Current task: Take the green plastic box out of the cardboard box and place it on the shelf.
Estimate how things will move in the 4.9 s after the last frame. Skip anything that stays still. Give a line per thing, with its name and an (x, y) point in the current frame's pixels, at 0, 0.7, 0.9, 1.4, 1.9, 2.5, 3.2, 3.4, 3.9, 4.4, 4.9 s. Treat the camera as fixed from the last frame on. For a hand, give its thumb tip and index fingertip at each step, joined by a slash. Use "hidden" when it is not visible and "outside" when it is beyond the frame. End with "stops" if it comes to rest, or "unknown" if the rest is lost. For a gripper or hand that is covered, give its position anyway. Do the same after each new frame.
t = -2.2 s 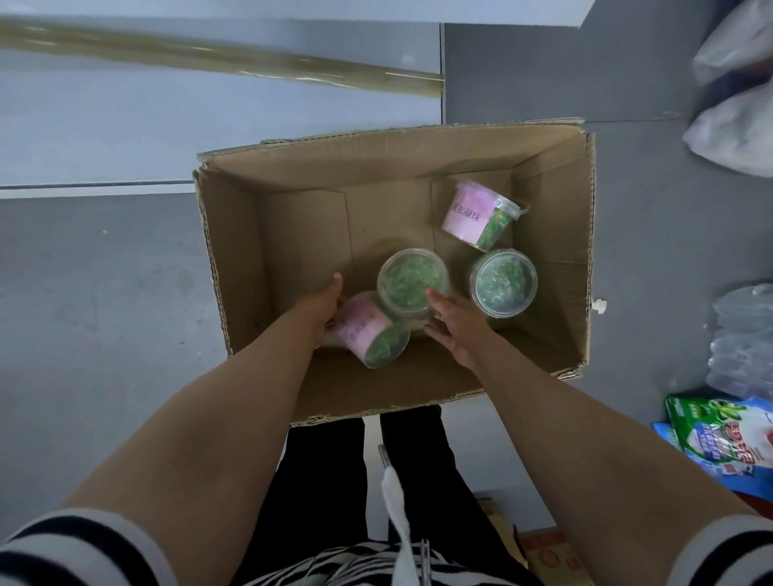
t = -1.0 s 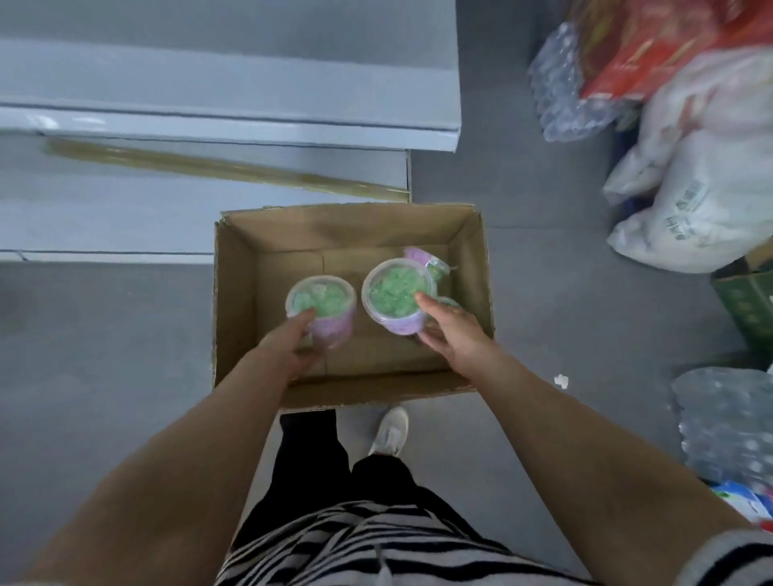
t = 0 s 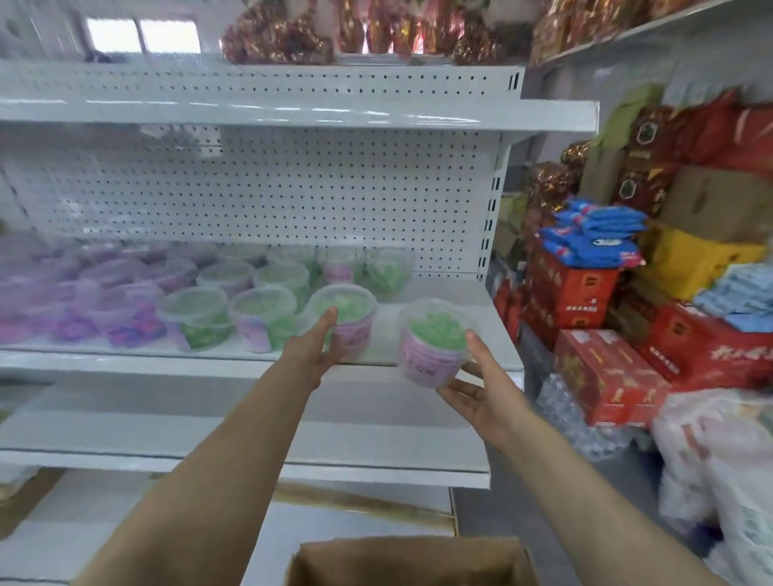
clear tub of green pods with pink label: (342, 320) (348, 315) (352, 316) (346, 314) (345, 314) (344, 297) (333, 283) stops
clear tub of green pods with pink label: (435, 342) (415, 318) (411, 321) (400, 324) (397, 322) (388, 293) stops
left hand: (340, 304)/(329, 329) (349, 304)/(327, 301) (358, 315)/(342, 298) (345, 311)/(338, 294) (338, 317)/(333, 294) (341, 291)/(334, 275) (381, 276)/(364, 252) (413, 284)/(388, 256) (482, 371)/(448, 338) (486, 506)/(462, 481) outside/(474, 584)
right hand: (465, 335)/(449, 357) (433, 303)/(432, 327) (425, 305)/(427, 335) (414, 300)/(422, 338) (381, 331)/(402, 312) (389, 293)/(399, 276) (420, 271)/(434, 244) (458, 280)/(471, 247) (542, 374)/(547, 340) (522, 515)/(534, 496) outside

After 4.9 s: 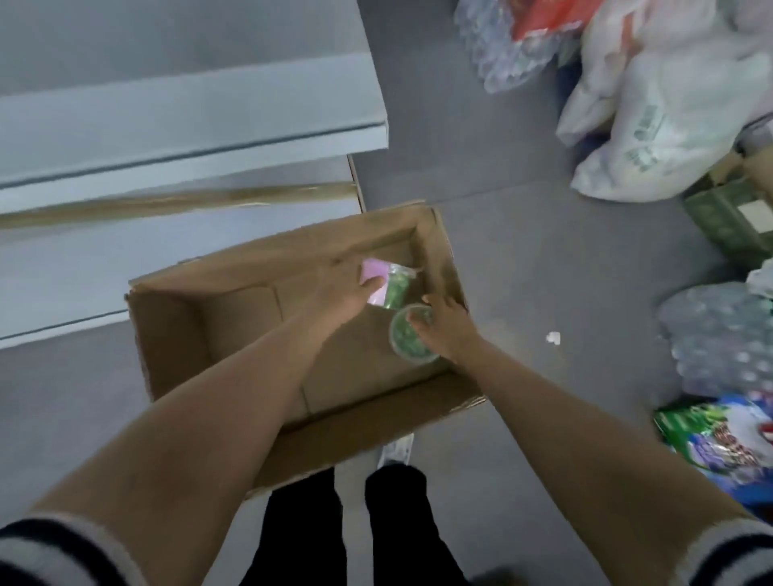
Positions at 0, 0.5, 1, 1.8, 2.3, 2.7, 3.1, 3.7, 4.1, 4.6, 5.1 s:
clear tub of green pods with pink label: (388, 284) (375, 291) (352, 334) (236, 266) hidden hidden hidden hidden outside outside outside
clear tub of green pods with pink label: (415, 333) (407, 353) (400, 370) (364, 325) outside hidden hidden hidden hidden hidden hidden
left hand: (376, 274)/(376, 267) (370, 268)/(363, 280) (334, 337)/(327, 345) (212, 280)/(226, 289) unknown
right hand: (411, 313)/(425, 297) (406, 332)/(416, 314) (399, 358)/(406, 339) (387, 302)/(405, 301) unknown

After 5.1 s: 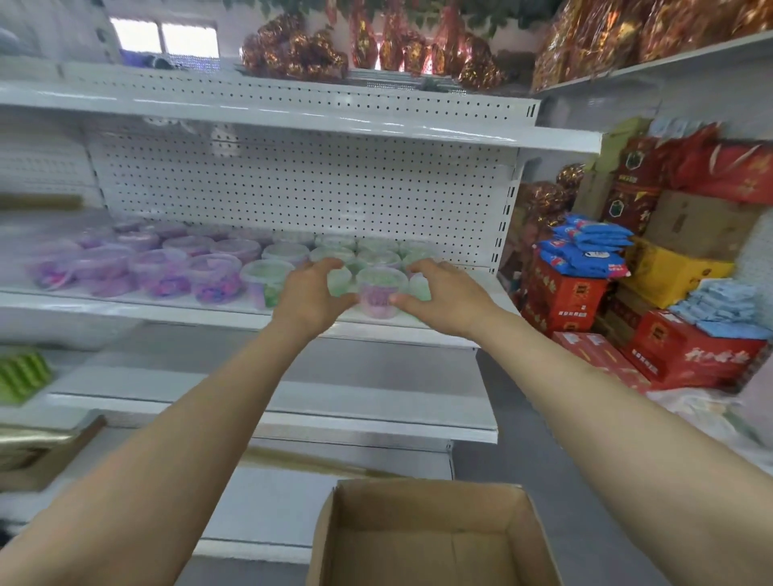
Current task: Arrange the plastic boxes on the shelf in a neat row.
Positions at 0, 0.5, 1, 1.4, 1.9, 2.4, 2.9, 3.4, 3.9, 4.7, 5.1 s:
left hand: (357, 297)/(340, 263) (226, 318)/(203, 291) (37, 281)/(35, 262) (23, 245)/(26, 229) (88, 214)/(84, 206) (117, 231)/(119, 231) (120, 224)/(131, 222) (95, 224)/(96, 238) (81, 231)/(83, 244) (25, 269)/(45, 249) (14, 267)/(35, 250)
right hand: (390, 296)/(408, 267) (269, 331)/(300, 291) (83, 281)/(133, 256) (57, 245)/(104, 231) (111, 208)/(137, 204) (128, 225)/(150, 230) (121, 218)/(146, 236) (93, 231)/(110, 247) (99, 237)/(121, 236) (75, 274)/(77, 258) (56, 269)/(75, 256)

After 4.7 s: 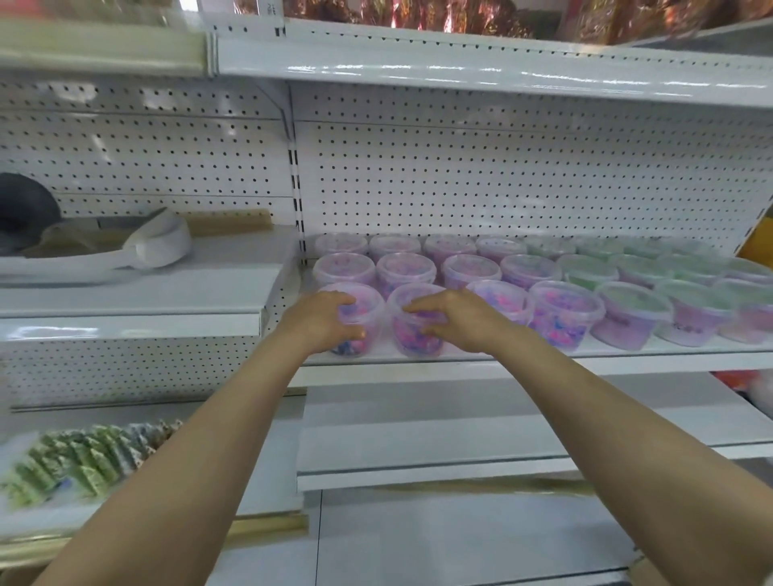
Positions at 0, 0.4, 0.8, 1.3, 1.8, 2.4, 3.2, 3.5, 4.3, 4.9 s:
clear tub of pink and purple pods: (418, 319) (417, 320) (417, 320) (414, 319) (414, 321) (415, 320) (419, 319) (419, 317) (422, 316) (425, 303)
left hand: (366, 334)/(354, 298) (344, 332)/(346, 301) (378, 328)/(342, 304) (341, 329)/(347, 302) (369, 326)/(343, 300) (336, 326)/(347, 298) (367, 328)/(351, 303) (369, 325)/(352, 301) (376, 323)/(355, 297) (478, 254)/(454, 261)
right hand: (424, 332)/(406, 306) (405, 329)/(405, 305) (415, 331)/(419, 309) (417, 331)/(424, 307) (427, 331)/(417, 310) (428, 329)/(422, 303) (424, 329)/(422, 306) (418, 324)/(423, 304) (423, 320)/(419, 299) (512, 243)/(512, 253)

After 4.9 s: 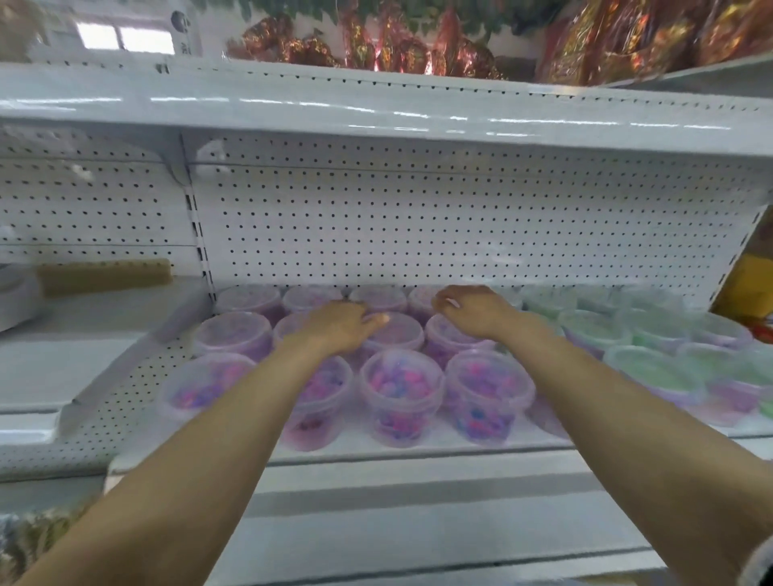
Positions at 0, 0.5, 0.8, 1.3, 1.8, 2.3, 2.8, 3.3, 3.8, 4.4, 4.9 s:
left hand: (386, 317)/(366, 322) (416, 304)/(397, 309) (410, 301)/(399, 302) (439, 321)/(425, 328) (429, 341)/(418, 340) (417, 416)/(417, 368) (430, 415)/(400, 378) (411, 421)/(394, 364) (421, 420)/(400, 366) (408, 422)/(399, 372) (427, 416)/(391, 382)
right hand: (431, 302)/(439, 311) (433, 304)/(436, 306) (433, 301)/(436, 313) (455, 330)/(459, 338) (453, 347)/(449, 333) (468, 405)/(464, 378) (471, 408)/(475, 365) (479, 422)/(470, 371) (506, 415)/(476, 385) (489, 410)/(475, 382) (487, 406)/(474, 378)

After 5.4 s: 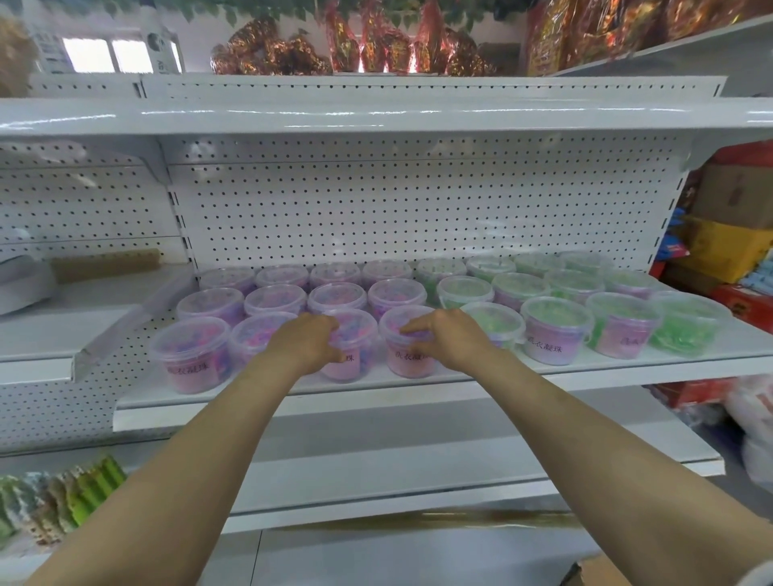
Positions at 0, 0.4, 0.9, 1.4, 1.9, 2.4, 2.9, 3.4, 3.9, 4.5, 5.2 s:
clear tub of pink and purple pods: (409, 341) (411, 343) (409, 340) (425, 329) stops
left hand: (347, 356)/(336, 328) (360, 349)/(336, 323) (357, 353)/(334, 333) (455, 273)/(436, 276) (476, 274)/(449, 275) (484, 268)/(465, 272) (508, 285)/(484, 303) (496, 288)/(470, 297) (508, 338)/(492, 314) (494, 341)/(482, 313) (511, 336)/(487, 316)
right hand: (409, 347)/(402, 329) (410, 352)/(403, 333) (411, 344)/(403, 325) (490, 263)/(493, 260) (482, 269)/(486, 277) (489, 263)/(486, 266) (516, 282)/(520, 294) (514, 289)/(510, 281) (553, 325)/(544, 316) (547, 337)/(537, 316) (560, 334)/(542, 315)

